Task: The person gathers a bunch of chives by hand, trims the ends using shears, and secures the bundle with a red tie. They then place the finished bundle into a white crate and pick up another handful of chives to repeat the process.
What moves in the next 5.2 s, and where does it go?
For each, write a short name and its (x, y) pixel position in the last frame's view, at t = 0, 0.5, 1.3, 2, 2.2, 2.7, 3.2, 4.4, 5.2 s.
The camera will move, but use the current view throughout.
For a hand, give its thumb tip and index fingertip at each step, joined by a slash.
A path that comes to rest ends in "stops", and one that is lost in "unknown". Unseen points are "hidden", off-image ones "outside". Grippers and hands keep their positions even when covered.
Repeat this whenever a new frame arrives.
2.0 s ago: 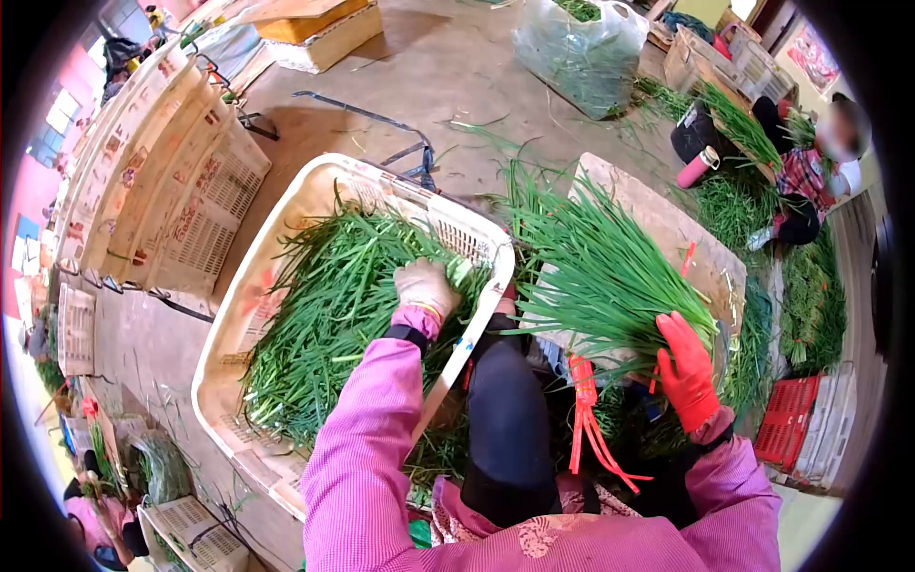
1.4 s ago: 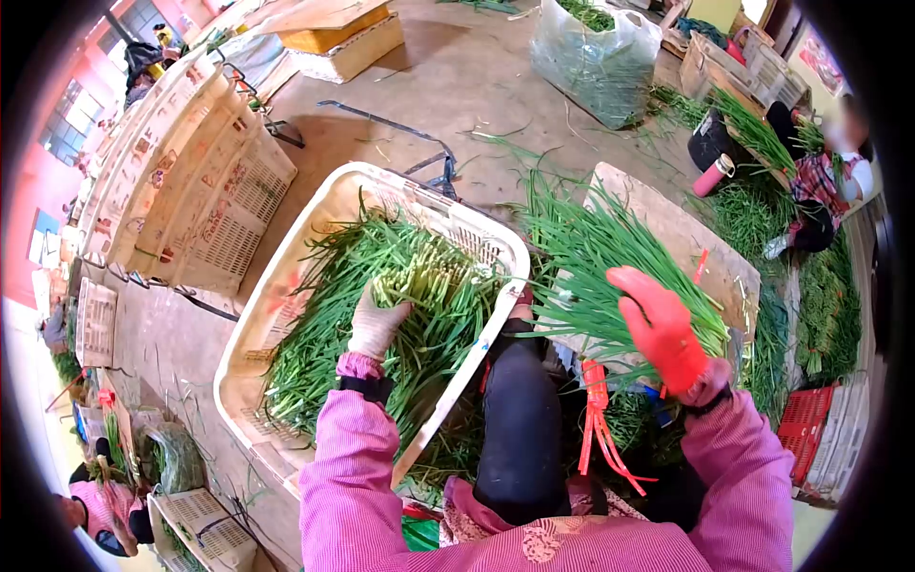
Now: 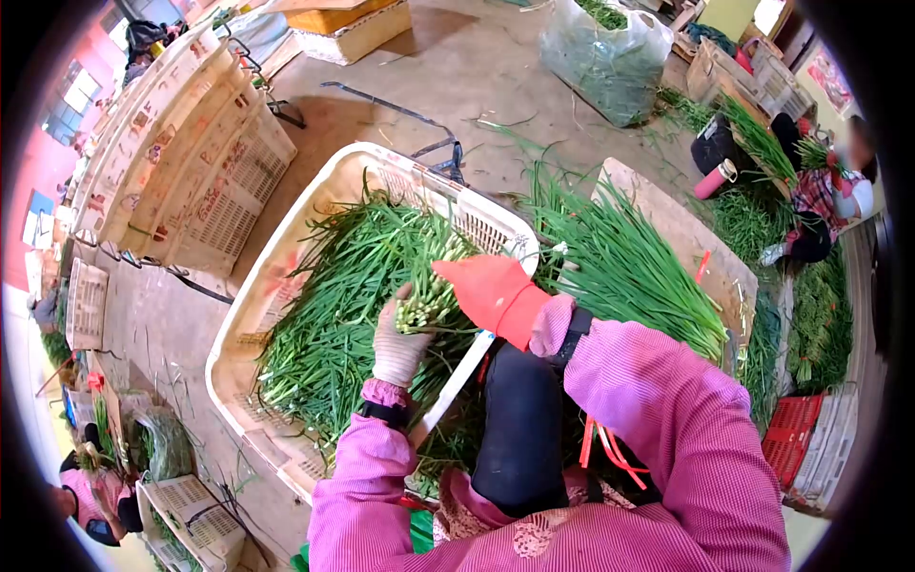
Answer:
bunch of green chives: (422, 307) (405, 318) (398, 298) (410, 301) (403, 307) (389, 322) (181, 312) (747, 400) (780, 355)
left hand: (439, 316)/(423, 293) (425, 320)/(417, 294) (421, 300)/(414, 286) (434, 303)/(424, 282) (424, 303)/(417, 288) (415, 317)/(411, 305) (102, 339)/(112, 296) (697, 467)/(706, 418) (744, 367)/(747, 360)
right hand: (456, 290)/(434, 270) (462, 290)/(445, 262) (453, 286)/(450, 257) (431, 284)/(426, 272) (426, 247)/(422, 240) (461, 310)/(434, 288) (453, 286)/(438, 263) (735, 440)/(729, 419) (787, 401)/(792, 368)

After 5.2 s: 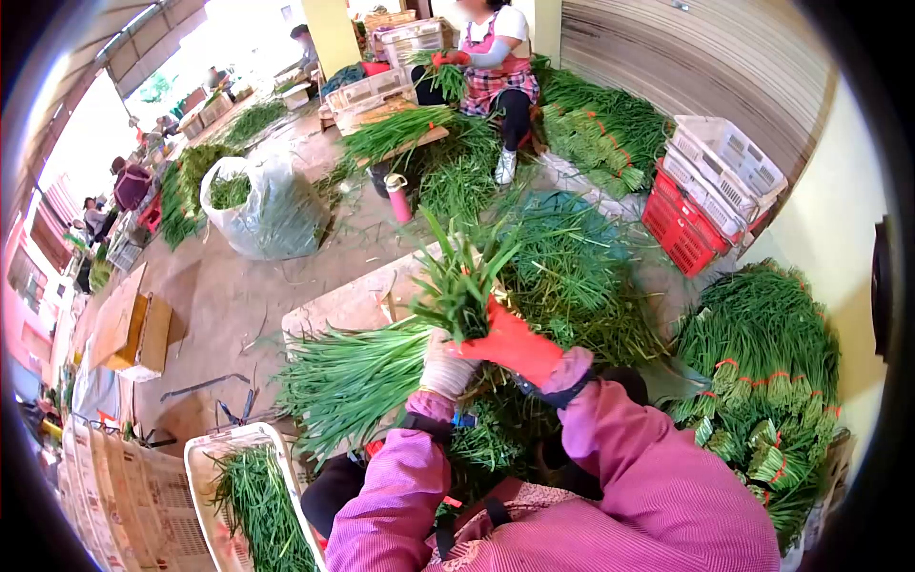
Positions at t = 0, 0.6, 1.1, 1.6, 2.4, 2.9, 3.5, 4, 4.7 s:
bunch of green chives: (462, 293) (494, 360) (484, 436) (467, 472) (479, 472) (479, 471) (481, 480) (474, 486) (466, 503)
left hand: (467, 328)/(476, 313) (481, 407)/(524, 405) (501, 463)/(514, 463) (479, 528)/(479, 507) (482, 526)/(480, 501) (474, 526)/(461, 491) (458, 529)/(441, 495) (443, 534)/(430, 496) (403, 540)/(412, 510)
right hand: (457, 343)/(454, 302) (493, 369)/(480, 343) (537, 516)/(501, 507) (521, 422)/(516, 427) (544, 394)/(544, 394) (525, 435)/(531, 434) (521, 447)/(529, 428) (512, 467)/(517, 441) (587, 420)/(572, 435)

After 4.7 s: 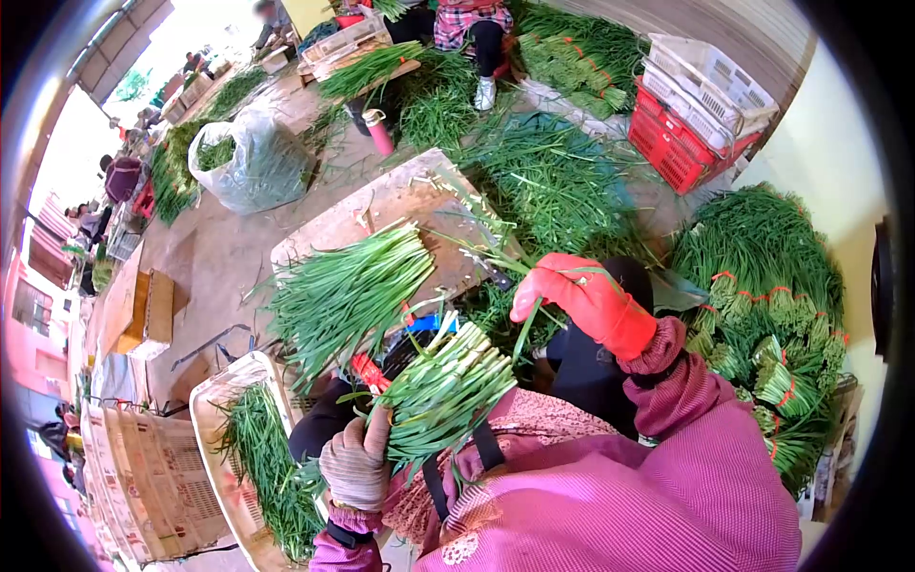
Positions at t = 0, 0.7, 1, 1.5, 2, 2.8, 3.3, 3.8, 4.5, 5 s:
bunch of green chives: (436, 396) (439, 414) (423, 400) (427, 417) (407, 389) (423, 399) (444, 397) (447, 401) (418, 375) (425, 370)
left hand: (375, 442)/(378, 402) (382, 434)/(396, 402) (362, 430)/(370, 400) (378, 422)/(392, 392) (343, 425)/(348, 393) (358, 428)/(369, 395) (374, 423)/(394, 390) (375, 420)/(390, 390) (354, 412)/(347, 373) (386, 412)/(370, 366)
right hand: (539, 272)/(527, 294) (462, 387)/(457, 372) (518, 299)/(510, 325) (437, 387)/(450, 370) (561, 229)/(555, 263) (524, 193)/(545, 189) (452, 311)/(438, 315) (489, 360)/(476, 350) (582, 227)/(569, 244) (476, 367)/(465, 339)

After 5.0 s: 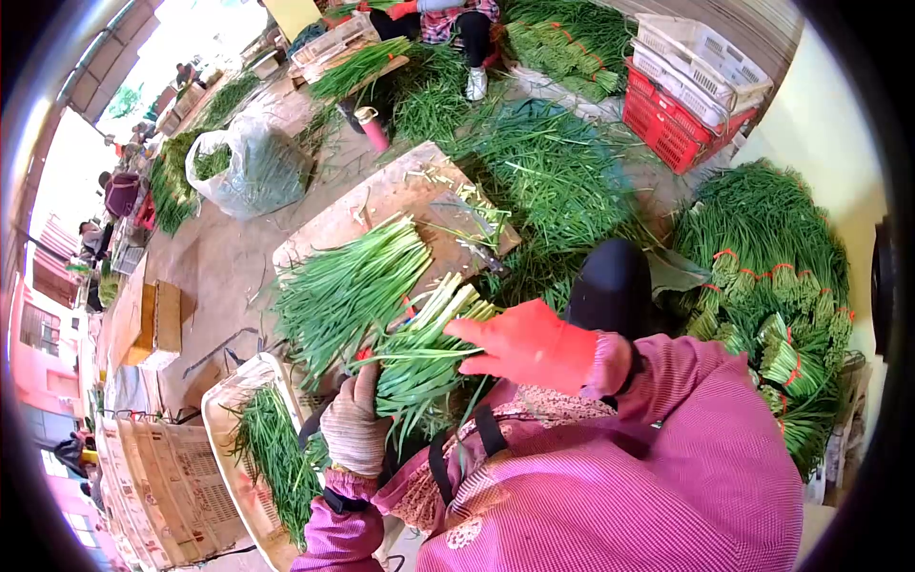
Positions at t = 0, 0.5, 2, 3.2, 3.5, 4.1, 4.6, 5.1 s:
bunch of green chives: (425, 360) (435, 354) (459, 350) (457, 355) stops
left hand: (388, 404)/(370, 359) (406, 406)/(387, 375) (457, 414)/(449, 377) (460, 413)/(443, 375) (463, 415)/(451, 375) (455, 420)/(450, 379) stops
right hand: (471, 355)/(459, 328) (517, 235)/(521, 219) (510, 249)/(512, 244) (477, 320)/(486, 309) (486, 313)/(483, 315) (480, 300)/(490, 285) (481, 290)/(491, 282) (477, 302)/(469, 298)

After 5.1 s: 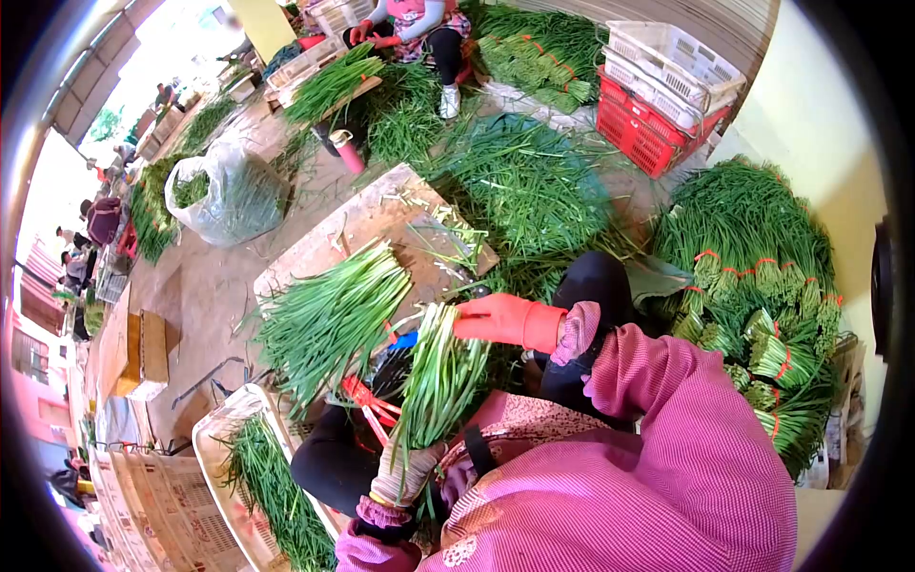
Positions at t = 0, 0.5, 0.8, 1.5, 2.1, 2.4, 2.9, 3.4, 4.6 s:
bunch of green chives: (439, 382) (442, 384) (439, 384) (437, 388) (449, 393) (447, 400) (458, 403) (462, 406) (464, 406)
left hand: (446, 442)/(439, 409) (431, 436)/(423, 411) (452, 437)/(438, 401) (449, 445)/(452, 415) (444, 442)/(458, 428) (436, 437)/(460, 436) (446, 440)/(476, 426) (451, 437)/(478, 428) (442, 448)/(469, 444)
right hand: (457, 327)/(449, 323) (462, 328)/(442, 318) (462, 353)/(466, 350) (504, 251)/(499, 246) (469, 352)/(480, 331) (471, 348)/(482, 325) (485, 352)/(495, 340) (469, 347)/(467, 340) (506, 252)/(515, 236)

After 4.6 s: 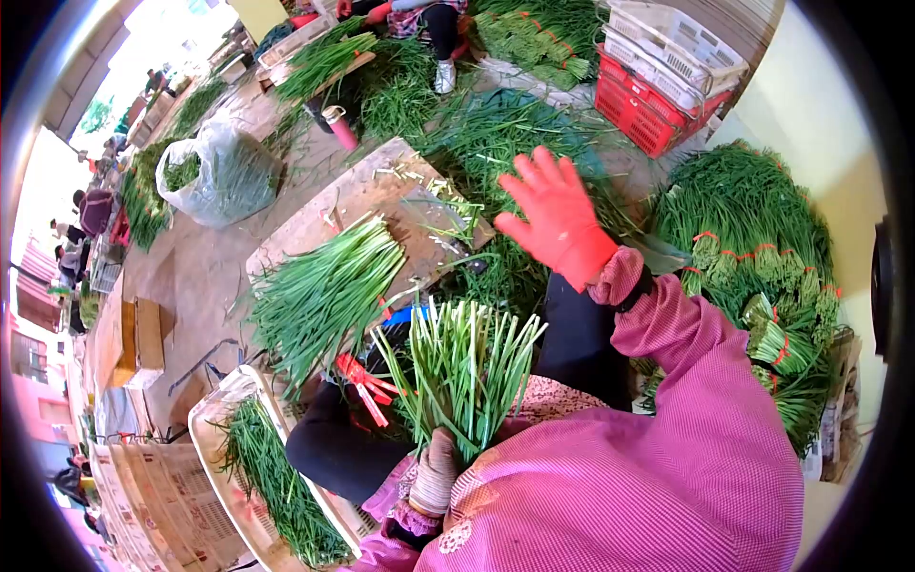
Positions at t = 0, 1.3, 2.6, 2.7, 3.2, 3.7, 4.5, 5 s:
left hand: (438, 427)/(466, 422) (440, 423)/(465, 410) (457, 431)/(456, 421) (464, 433)/(458, 420) (472, 435)/(456, 410) (449, 428)/(450, 411) stops
right hand: (503, 223)/(513, 208) (469, 297)/(476, 293) (493, 314)/(495, 311) (498, 313)/(503, 310) (535, 170)/(543, 166) (475, 329)/(478, 317) (466, 325)/(480, 309) (468, 333)/(454, 289)

